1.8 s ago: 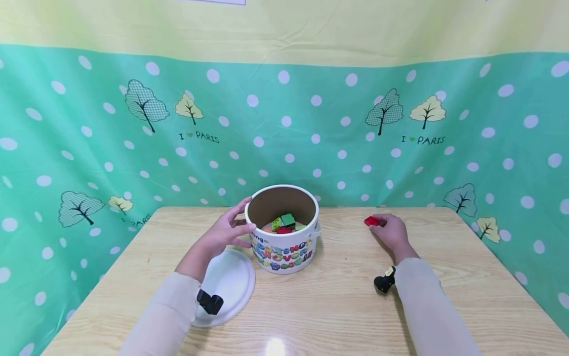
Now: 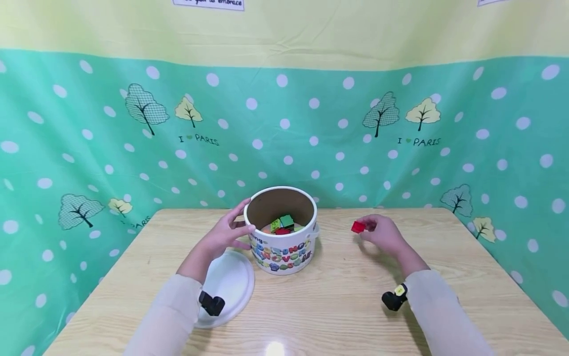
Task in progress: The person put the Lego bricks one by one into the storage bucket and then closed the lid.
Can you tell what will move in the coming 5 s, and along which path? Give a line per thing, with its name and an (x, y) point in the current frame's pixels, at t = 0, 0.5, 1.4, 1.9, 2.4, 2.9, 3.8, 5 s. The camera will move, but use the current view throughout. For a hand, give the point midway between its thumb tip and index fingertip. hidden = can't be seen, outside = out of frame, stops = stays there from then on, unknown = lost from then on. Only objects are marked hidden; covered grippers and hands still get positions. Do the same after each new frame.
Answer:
small red Lego brick: (358, 227) (348, 215) (322, 203) (306, 200) (291, 200) (281, 231) stops
right hand: (358, 230) (347, 217) (318, 206) (303, 204) (288, 202) (285, 199) (296, 223) (252, 279)

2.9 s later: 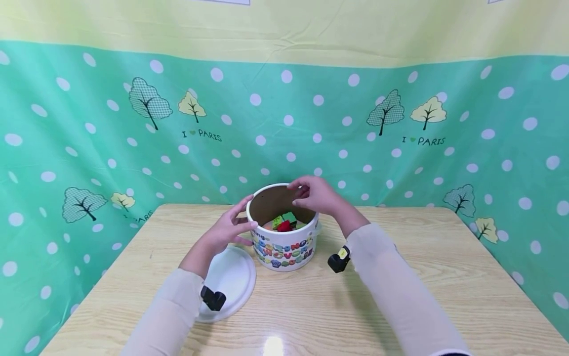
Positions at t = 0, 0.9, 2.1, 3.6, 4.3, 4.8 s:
round white bucket lid: (222, 284) (222, 284) (222, 284) (216, 285) (212, 277) (214, 264)
right hand: (288, 197) (299, 221) (254, 276) (245, 292) (239, 281) (244, 270)

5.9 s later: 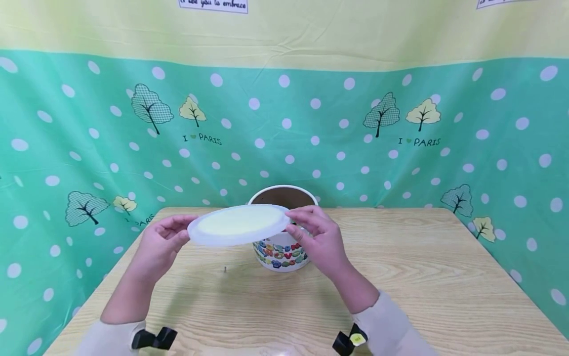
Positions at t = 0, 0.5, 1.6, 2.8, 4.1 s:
round white bucket lid: (240, 224) (260, 200) (279, 201) (282, 207) (282, 209)
left hand: (189, 225) (210, 209) (239, 205) (245, 212) (252, 210)
right hand: (283, 223) (304, 200) (312, 206) (309, 208) (306, 208)

